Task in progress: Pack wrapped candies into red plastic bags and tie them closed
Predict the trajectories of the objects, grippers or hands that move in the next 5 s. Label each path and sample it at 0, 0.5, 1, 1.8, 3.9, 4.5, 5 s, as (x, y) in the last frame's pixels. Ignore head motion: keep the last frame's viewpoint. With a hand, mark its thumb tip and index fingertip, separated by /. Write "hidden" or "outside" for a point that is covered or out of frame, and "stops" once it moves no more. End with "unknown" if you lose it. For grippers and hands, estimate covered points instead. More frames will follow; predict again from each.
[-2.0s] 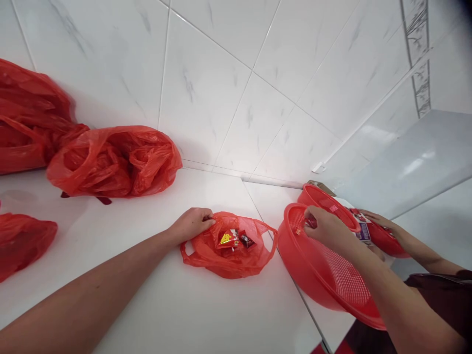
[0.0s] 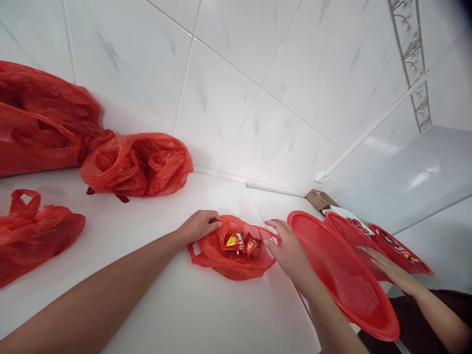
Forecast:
red plastic bag: (233, 250) (234, 251) (236, 250) (247, 229) (240, 239) (245, 238) (243, 229)
left hand: (221, 223)/(217, 227) (217, 223)/(216, 214) (196, 235)/(213, 215) (216, 179)/(208, 162) (228, 222)/(232, 227) (230, 225)/(232, 230) (220, 211)/(220, 215)
right hand: (268, 240)/(264, 224) (270, 265)/(283, 261) (280, 226)/(274, 227) (306, 202)/(301, 204) (244, 230)/(244, 216) (256, 225)/(251, 217) (275, 228)/(277, 222)

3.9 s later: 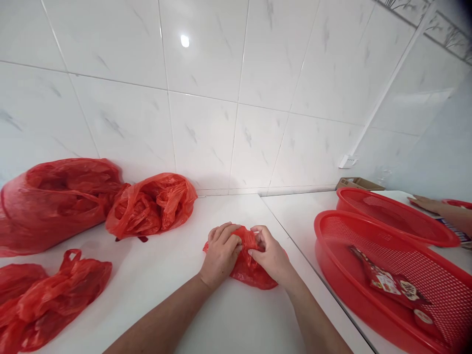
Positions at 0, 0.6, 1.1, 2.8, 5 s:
red plastic bag: (249, 261) (253, 260) (254, 248) (72, 261) (69, 247)
left hand: (236, 243)/(241, 248) (239, 246)/(242, 252) (225, 233)/(227, 238) (116, 245)/(104, 223) (245, 244)/(246, 224)
right hand: (255, 249)/(252, 233) (264, 241)/(257, 233) (296, 238)/(297, 230) (254, 245)/(250, 244) (259, 237)/(266, 222)

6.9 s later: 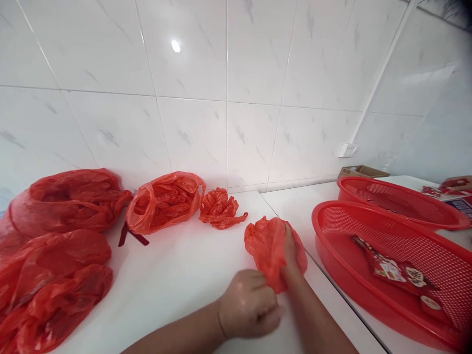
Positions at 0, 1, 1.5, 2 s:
red plastic bag: (273, 251) (237, 240) (251, 254) (247, 252)

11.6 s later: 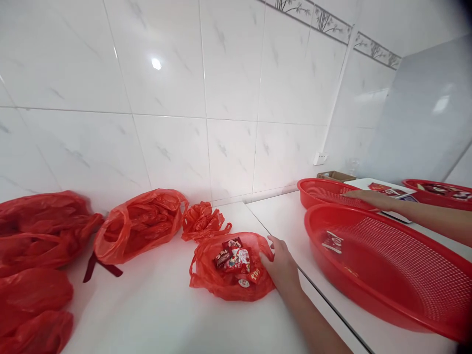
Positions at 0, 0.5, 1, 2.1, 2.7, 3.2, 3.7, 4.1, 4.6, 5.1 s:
red plastic bag: (232, 268) (233, 269) (251, 270) (259, 270) (258, 270) (258, 270) (250, 269) (244, 272) (255, 286) (264, 302)
handful of red and white wrapped candies: (236, 261) (236, 261) (236, 261) (236, 261) (236, 261) (236, 261) (236, 261) (236, 261) (257, 282) (266, 295)
right hand: (264, 252)/(268, 238) (266, 255)/(267, 239) (267, 257)/(267, 243) (267, 255)/(267, 249) (267, 255)/(265, 252) (267, 255)/(266, 251) (277, 245)/(275, 254) (280, 243)/(279, 243) (307, 233)/(296, 244) (276, 247)/(266, 236)

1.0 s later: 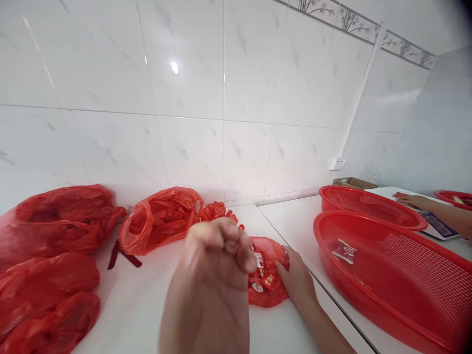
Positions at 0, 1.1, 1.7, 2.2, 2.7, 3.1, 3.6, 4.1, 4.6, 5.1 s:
red plastic bag: (264, 273) (272, 274) (271, 275) (271, 275) (263, 273) (258, 275) (274, 291) (282, 308) (281, 316) (274, 310)
handful of red and white wrapped candies: (260, 270) (260, 270) (260, 270) (260, 270) (260, 270) (260, 270) (277, 287) (285, 301) (282, 312) (275, 303)
left hand: (200, 289)/(214, 267) (230, 215)/(229, 217) (250, 236)/(235, 211) (253, 241)/(239, 214) (225, 219)/(216, 207) (218, 258)/(203, 244) (244, 233)/(236, 219) (279, 254)/(278, 256) (277, 280)/(285, 266) (254, 264)/(258, 269)
right hand: (281, 261)/(280, 247) (281, 259)/(280, 254) (281, 260)/(279, 257) (281, 260)/(279, 256) (292, 250)/(289, 260) (296, 249)/(295, 249) (328, 240)/(314, 251) (294, 252)/(282, 241) (274, 261)/(277, 270) (286, 253)/(263, 259)

